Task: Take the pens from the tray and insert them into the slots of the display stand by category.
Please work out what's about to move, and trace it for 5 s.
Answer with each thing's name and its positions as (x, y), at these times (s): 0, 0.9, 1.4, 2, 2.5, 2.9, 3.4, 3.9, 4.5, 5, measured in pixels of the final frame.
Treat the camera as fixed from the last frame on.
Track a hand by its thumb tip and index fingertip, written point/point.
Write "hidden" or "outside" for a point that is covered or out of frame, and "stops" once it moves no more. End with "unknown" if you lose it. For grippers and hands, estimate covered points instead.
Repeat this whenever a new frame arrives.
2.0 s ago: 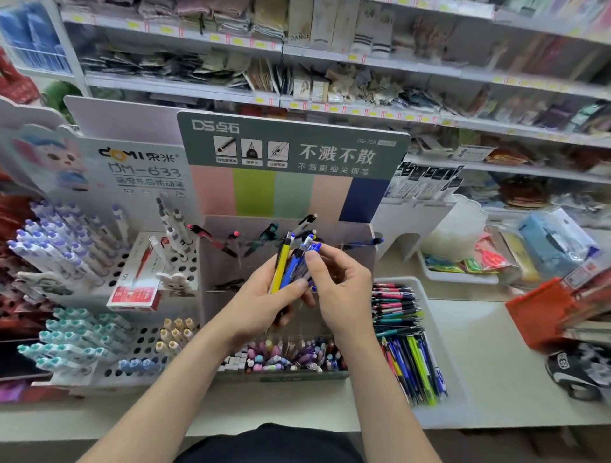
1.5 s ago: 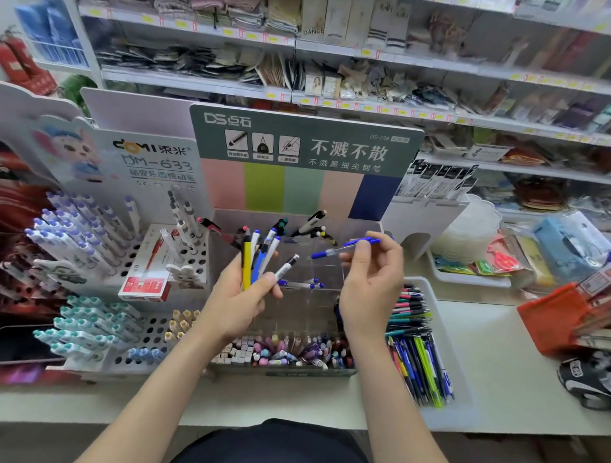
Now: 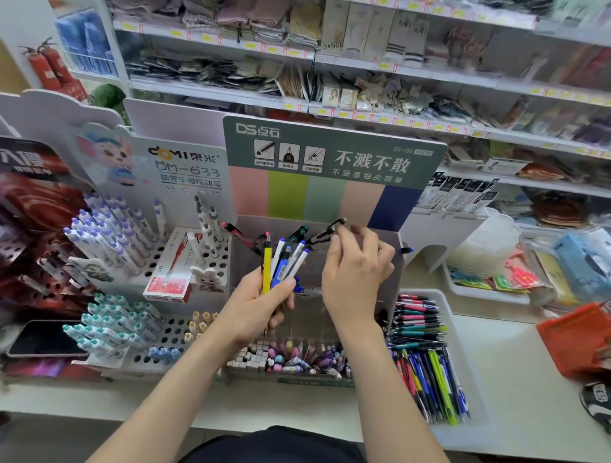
bunch of blue, white and yellow pens: (283, 264) (287, 273) (285, 280) (293, 285) (294, 281) hidden hidden hidden hidden hidden
white and blue pen: (297, 263) (300, 272) (347, 264) hidden hidden hidden hidden hidden hidden hidden
white and blue pen: hidden hidden hidden (311, 278) (322, 284) (330, 289) (330, 289) (330, 289) hidden hidden
yellow and black pen: (266, 266) (277, 275) (279, 280) (291, 282) (289, 275) (327, 267) (364, 240) (346, 245) stops
blue and black pen: hidden hidden hidden (312, 289) (307, 281) (317, 274) (329, 265) (332, 260) (402, 236) (377, 245)
left hand: (290, 278)/(292, 280) (294, 288)/(294, 279) (295, 289)/(296, 284) (303, 291)/(303, 298) (296, 283)/(301, 286) (314, 288)/(317, 291) (314, 271)/(325, 264) (319, 266)/(331, 258) (350, 290)/(357, 276) (338, 290)/(355, 276)
right hand: (339, 239)/(342, 226) (328, 280)/(331, 271) (369, 257)/(378, 246) (332, 260)/(323, 261) (332, 278)/(327, 268) (358, 244)/(353, 242) (385, 226)/(387, 216) (367, 240)/(368, 223) (432, 228)/(429, 222) (374, 249)/(369, 229)

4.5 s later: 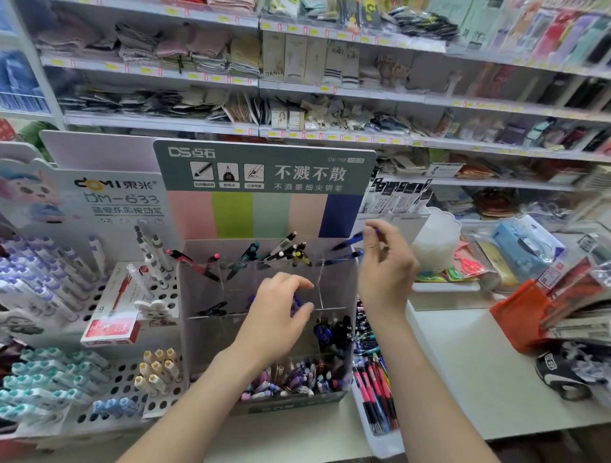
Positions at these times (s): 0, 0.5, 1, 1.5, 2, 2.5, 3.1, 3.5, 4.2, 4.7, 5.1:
blue and black pen: (349, 241) (329, 253) (329, 255) (329, 255) (329, 255) (329, 255) (329, 255) (329, 255) (329, 255) (329, 255) hidden
bunch of pink and assorted pens: hidden hidden hidden hidden hidden (394, 366) (412, 353) (407, 317) (349, 306) (288, 299) (243, 280)
pink and black pen: hidden hidden hidden hidden hidden hidden hidden hidden hidden (304, 300) (271, 281)
light blue pen: hidden hidden hidden hidden hidden hidden hidden (393, 293) (339, 297) (282, 298) (239, 281)
purple pen: hidden hidden hidden hidden hidden hidden hidden hidden (327, 326) (273, 309) (230, 289)
left hand: (308, 301)/(313, 285) (297, 302)/(312, 286) (347, 319)/(353, 314) (372, 373)/(382, 373) (367, 400)/(374, 383) (364, 399)/(371, 366) (386, 366)/(390, 353) (399, 328)/(421, 332) (349, 345)/(351, 350) (298, 325)/(299, 313) (260, 300)/(241, 259)
right hand: (374, 229)/(372, 223) (326, 256)/(319, 238) (367, 316)/(349, 315) (396, 385)/(415, 378) (373, 394)/(405, 370) (390, 390)/(406, 367) (409, 369)/(414, 365) (396, 328)/(412, 335) (327, 314)/(324, 310) (317, 290)/(311, 283) (280, 261)/(289, 243)

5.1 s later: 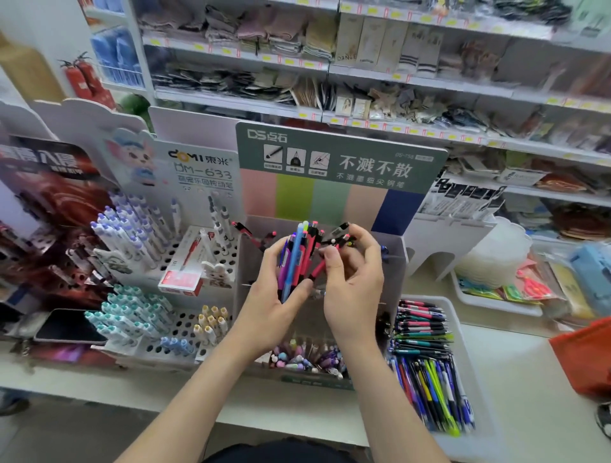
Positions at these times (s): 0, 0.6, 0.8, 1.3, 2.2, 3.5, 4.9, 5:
bunch of pink and assorted pens: (296, 260) (252, 265) (257, 265) (252, 260) (241, 265) (238, 265) (307, 288) (293, 281)
pink and black pen: (322, 264) (264, 229) (265, 229) hidden hidden hidden hidden hidden
pink and black pen: hidden hidden (271, 262) (304, 213) hidden hidden hidden hidden
pink and black pen: hidden hidden hidden (264, 256) (287, 228) (250, 222) stops
red pen: hidden hidden hidden hidden (260, 269) (279, 260) hidden hidden
pink and black pen: hidden hidden hidden hidden hidden (245, 267) (360, 291) (359, 267)
white and blue pen: hidden hidden hidden hidden hidden (249, 259) (323, 287) (307, 278)
lime green pen: hidden hidden hidden hidden (246, 252) hidden (313, 282) (298, 273)
light blue pen: (293, 260) (249, 266) (251, 265) (248, 259) (237, 264) (236, 261) (305, 285) (290, 279)
purple pen: (284, 265) (241, 272) (243, 271) (241, 269) (229, 273) (226, 272) (293, 294) (281, 287)
left hand: (309, 281)/(297, 240) (267, 282)/(253, 251) (270, 284)/(259, 256) (268, 279)/(262, 259) (258, 284)/(253, 266) (257, 281)/(249, 257) (312, 300)/(315, 304) (300, 292)/(301, 300)
right hand: (332, 248)/(344, 232) (267, 217)/(264, 218) (292, 219)/(285, 212) (334, 201)/(336, 196) (310, 210)/(311, 203) (295, 232)/(293, 227) (385, 285)/(387, 272) (381, 265)/(391, 250)

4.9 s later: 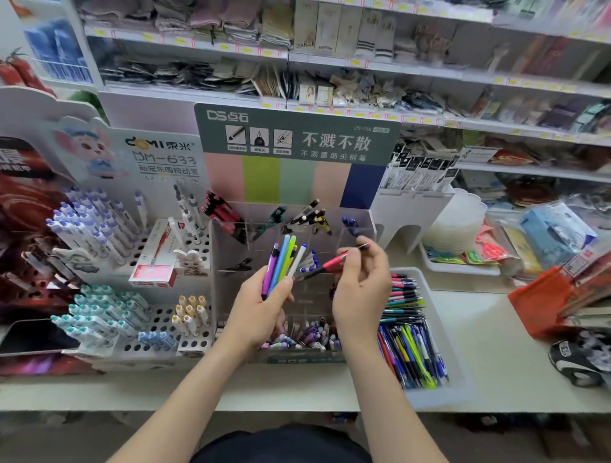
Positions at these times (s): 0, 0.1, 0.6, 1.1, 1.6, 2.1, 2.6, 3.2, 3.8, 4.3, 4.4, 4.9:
bunch of pink and assorted pens: (283, 264) (268, 259) (214, 250) (234, 246) (252, 251) (244, 254) (265, 247) (241, 275) (222, 284) (223, 283) (218, 281) (214, 283)
pink and black pen: (333, 262) (329, 237) (221, 208) stops
white and blue pen: (297, 261) (280, 253) (228, 244) (258, 249) (291, 266) stops
yellow and black pen: hidden hidden (223, 245) (251, 245) (272, 255) (295, 243) (332, 213) (338, 215) stops
lime green pen: (287, 258) (272, 251) (213, 242) (241, 240) (259, 245) (254, 248) (283, 247) (276, 279) (238, 303) (244, 312) stops
light blue pen: (280, 262) (265, 257) (207, 248) (230, 244) (251, 249) (244, 251) (265, 241) (245, 271) (226, 286) (271, 271) (273, 269) (264, 283)
translucent blue pen: hidden hidden hidden hidden hidden hidden hidden (252, 272) (232, 286) (231, 283) (228, 282) (225, 283)
purple pen: (269, 271) (257, 266) (204, 263) (225, 258) (244, 261) (236, 264) (256, 254) (237, 278) (218, 285) (220, 282) (215, 280) (210, 281)
left hand: (288, 275)/(292, 279) (276, 269)/(278, 276) (220, 257)/(225, 255) (243, 258)/(247, 265) (260, 260)/(264, 266) (254, 263)/(251, 265) (268, 266)/(268, 258) (244, 291)/(245, 293) (210, 297)/(226, 306) (210, 294)/(225, 305) (206, 294)/(218, 306) (202, 296)/(212, 302)
right hand: (355, 252)/(356, 240) (349, 232)/(357, 217) (232, 201)/(228, 194) (271, 231)/(271, 222) (301, 261)/(301, 256) (311, 230)/(310, 218) (336, 218)/(338, 204) (294, 263)/(298, 253) (245, 297)/(239, 294) (301, 255)/(296, 247) (295, 258)/(291, 248) (276, 279)/(274, 271)

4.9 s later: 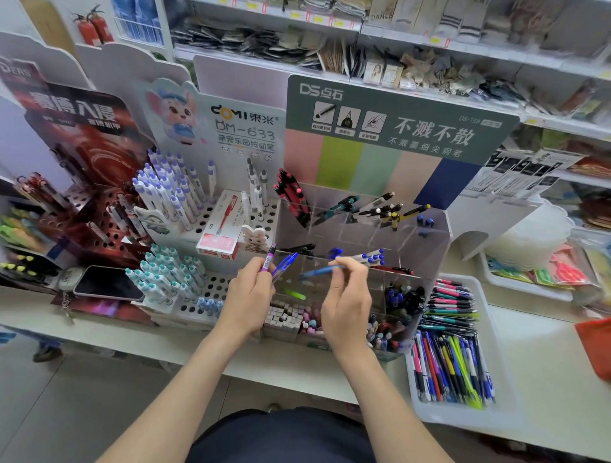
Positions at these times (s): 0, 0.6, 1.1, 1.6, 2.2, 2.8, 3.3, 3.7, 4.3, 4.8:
bunch of pink and assorted pens: (276, 263) (313, 271) hidden hidden hidden hidden hidden hidden hidden hidden
light blue pen: (323, 271) (325, 288) (327, 301) stops
translucent blue pen: (284, 264) (324, 270) (334, 244) (333, 247) stops
purple pen: (268, 260) (308, 269) (295, 252) (353, 248) (419, 274) stops
bunch of green, black and blue pens: hidden hidden hidden hidden hidden (466, 351) (466, 351) (466, 351) (472, 350) (517, 324)
left hand: (263, 274)/(273, 281) (304, 281)/(309, 294) (289, 265)/(302, 260) (334, 263)/(343, 250) (406, 304)/(421, 308) (440, 378)/(440, 371) (431, 384)/(433, 356) (433, 377)/(430, 363) (437, 378)/(434, 362) (467, 336)/(479, 340)
right hand: (339, 269)/(338, 261) (322, 267)/(315, 269) (334, 241)/(334, 229) (376, 234)/(375, 225) (445, 287)/(445, 271) (455, 369)/(479, 360) (456, 366)/(478, 363) (460, 364)/(476, 358) (468, 374)/(478, 364) (491, 328)/(498, 328)

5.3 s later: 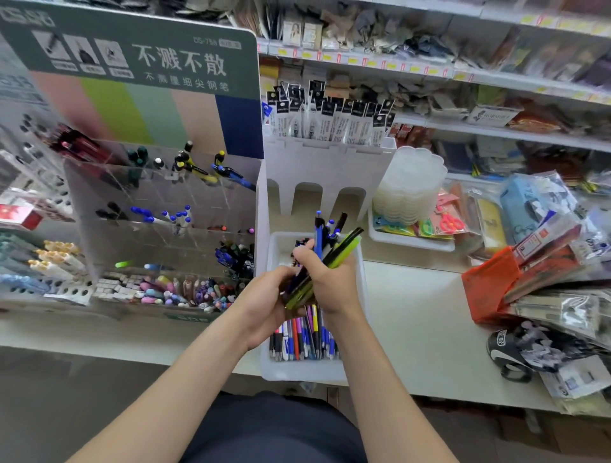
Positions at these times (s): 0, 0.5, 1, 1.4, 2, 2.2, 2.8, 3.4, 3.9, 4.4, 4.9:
bunch of green, black and blue pens: (323, 260) (256, 241) (189, 207) (151, 200) (168, 193) (173, 199) (114, 228) (59, 254) (70, 244) (56, 230) (47, 232)
blue and black pen: hidden (277, 240) (223, 218) (245, 187) (244, 169) stops
lime green pen: (344, 252) (273, 239) (196, 196) (161, 195) (182, 195) (187, 203) (159, 211) (109, 261) (101, 259) (93, 258) (83, 256)
black pen: hidden hidden hidden hidden hidden hidden (131, 215) (84, 240) (103, 242) (96, 205) hidden
black pen: hidden hidden hidden hidden hidden hidden hidden (71, 239) (93, 231) (82, 216) (99, 188)
left hand: (294, 271)/(316, 277) (251, 277)/(268, 258) (204, 232)/(200, 224) (173, 220)/(158, 225) (183, 215)/(175, 184) (191, 217)/(181, 192) (136, 237)/(130, 231) (75, 257)/(74, 254) (90, 250)/(91, 255) (73, 230)/(91, 249) (66, 231)/(88, 247)
right hand: (297, 253)/(302, 257) (228, 246)/(225, 242) (229, 197)/(217, 187) (253, 167)/(253, 154) (245, 165)/(242, 153) (212, 187)/(206, 192) (199, 193)/(196, 186) (118, 260)/(114, 254) (120, 201)/(121, 193) (101, 193)/(106, 195) (131, 149)/(127, 145)

